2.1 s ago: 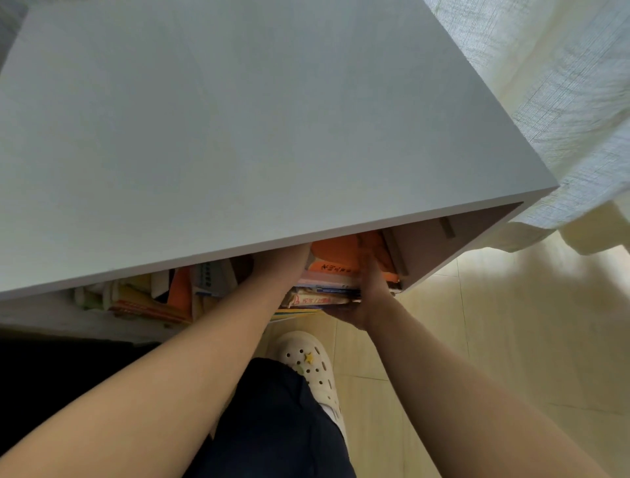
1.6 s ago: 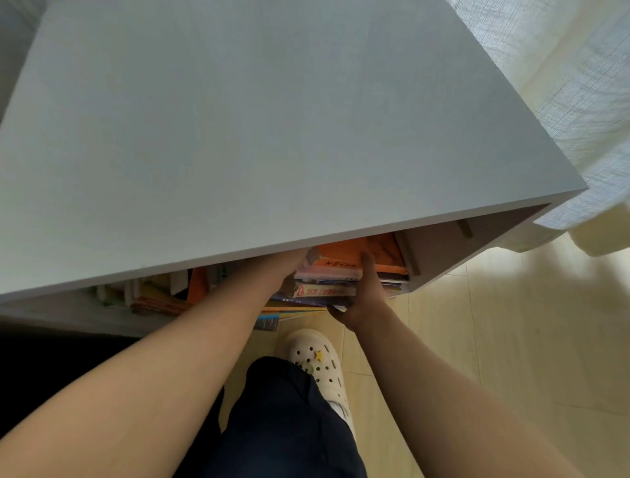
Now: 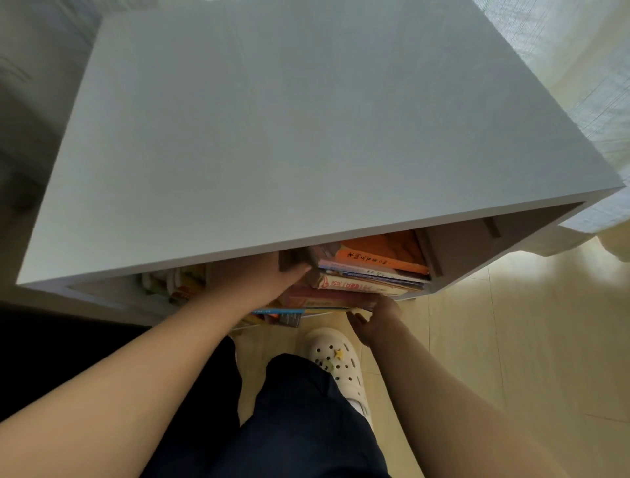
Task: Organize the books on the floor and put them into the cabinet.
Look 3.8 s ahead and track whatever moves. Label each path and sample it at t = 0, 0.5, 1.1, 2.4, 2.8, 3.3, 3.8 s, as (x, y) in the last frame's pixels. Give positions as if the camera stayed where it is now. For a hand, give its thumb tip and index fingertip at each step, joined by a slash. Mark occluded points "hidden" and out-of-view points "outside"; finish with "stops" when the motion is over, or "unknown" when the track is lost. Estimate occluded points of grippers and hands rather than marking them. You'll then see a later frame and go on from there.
bunch of pale and brown paperbacks: (349, 283) (339, 275) (308, 261) (325, 263) (323, 265) (340, 275) (313, 262)
left hand: (312, 261)/(290, 250) (258, 296)/(253, 263) (273, 300)/(254, 253) (238, 279)/(218, 255) (233, 279)/(219, 263) (226, 288)/(222, 270) (234, 312)/(201, 262)
right hand: (364, 294)/(365, 293) (345, 282)/(358, 286) (315, 334)/(299, 290) (290, 317)/(279, 263) (277, 310)/(246, 271) (264, 298)/(254, 262) (286, 299)/(306, 224)

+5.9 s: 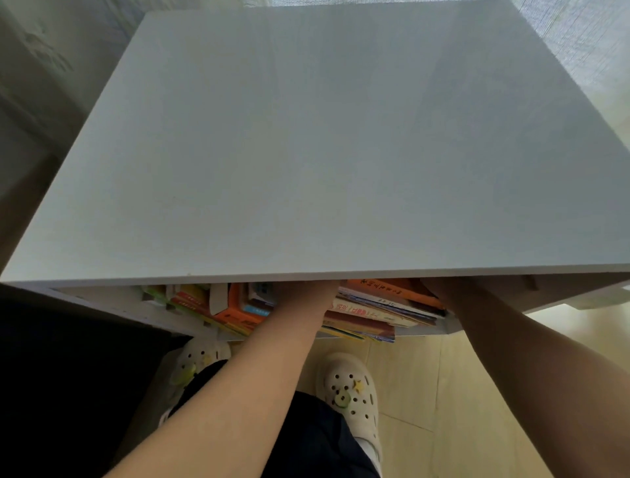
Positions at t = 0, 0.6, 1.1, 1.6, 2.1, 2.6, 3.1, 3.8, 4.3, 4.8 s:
orange book with Chinese calligraphy: hidden hidden hidden (382, 287) (400, 283) (396, 281) (396, 288) stops
bunch of pale and brown paperbacks: hidden hidden hidden (364, 321) (331, 327) (310, 329) (315, 332) (304, 312) (321, 320) (321, 320)

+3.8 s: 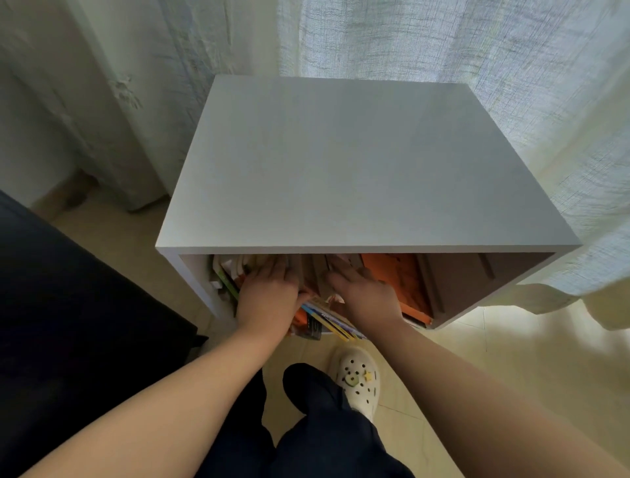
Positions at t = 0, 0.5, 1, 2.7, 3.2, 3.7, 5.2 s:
bunch of pale and brown paperbacks: (333, 288) (347, 290) (347, 290) (339, 291) (342, 284) (344, 277) (344, 277)
left hand: (308, 316)/(284, 297) (301, 312)/(298, 271) (359, 301)/(342, 238) (260, 299)/(295, 295) unknown
right hand: (339, 318)/(332, 292) (348, 307)/(352, 263) (365, 322)/(376, 275) (360, 294)/(329, 293) unknown

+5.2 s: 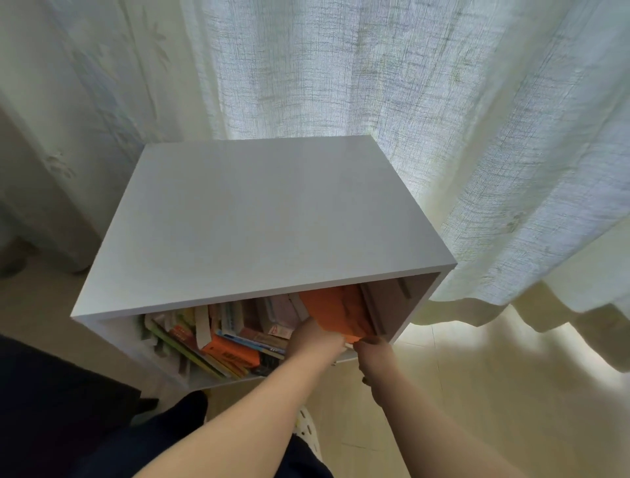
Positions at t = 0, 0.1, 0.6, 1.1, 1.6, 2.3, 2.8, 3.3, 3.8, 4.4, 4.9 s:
orange book with Chinese calligraphy: (337, 311) (337, 310) (350, 312) (358, 332) (360, 442) (285, 268) (230, 207) (227, 203) (225, 209) (200, 202) (218, 205)
left hand: (336, 335)/(334, 336) (326, 327)/(321, 329) (343, 306)/(331, 312) (335, 309)/(337, 328) (313, 330)/(315, 368) (178, 122)/(195, 154) (253, 207)/(241, 215) (289, 217)/(258, 183) (207, 197)/(205, 186) (134, 182)/(149, 179) (150, 183)/(180, 187)
right hand: (357, 349)/(350, 345) (357, 347)/(353, 342) (374, 354)/(367, 352) (399, 355)/(394, 351) (385, 343)/(386, 342) (328, 204)/(333, 246) (282, 207)/(256, 209) (319, 200)/(301, 213) (299, 180)/(288, 211) (300, 190)/(285, 218) (299, 193)/(282, 219)

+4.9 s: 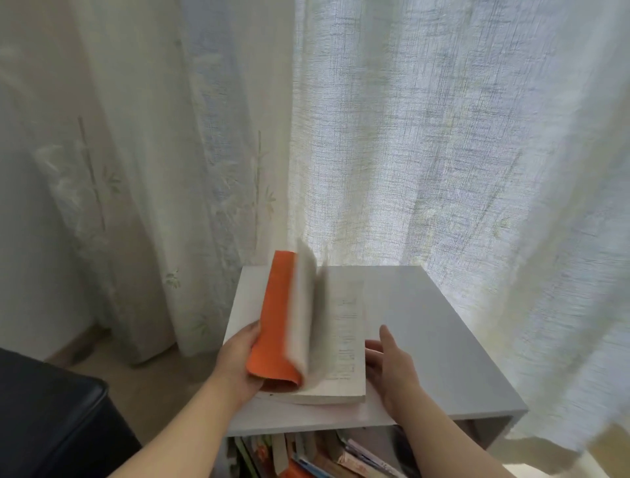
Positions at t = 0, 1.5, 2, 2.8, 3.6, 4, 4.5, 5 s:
orange book with Chinese calligraphy: (309, 333) (398, 347) (360, 337) outside (387, 463) (406, 448) (413, 453) (405, 447)
left hand: (267, 317)/(286, 319) (355, 271)/(342, 263) (298, 269)/(286, 278) outside (341, 425)/(333, 435) (362, 428)/(367, 437) (398, 466)/(378, 417) (383, 457)/(366, 432)
right hand: (377, 329)/(359, 348) (449, 368)/(449, 341) (438, 357)/(472, 334) outside outside outside outside (400, 475)/(398, 465)

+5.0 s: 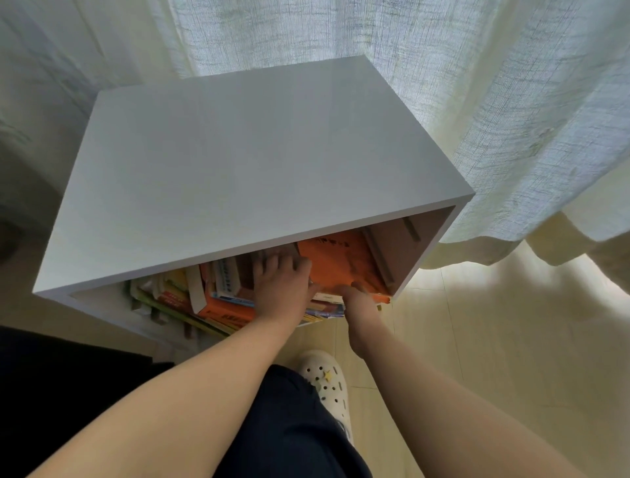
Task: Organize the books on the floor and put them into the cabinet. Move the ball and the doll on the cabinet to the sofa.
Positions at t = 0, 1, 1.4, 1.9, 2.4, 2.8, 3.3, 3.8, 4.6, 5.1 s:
left hand: (318, 279)/(301, 261) (254, 296)/(257, 271) (250, 148)/(251, 142) (283, 12)/(290, 32) unknown
right hand: (335, 290)/(336, 283) (305, 288)/(301, 290) (300, 165)/(294, 157) (358, 53)/(349, 56) unknown

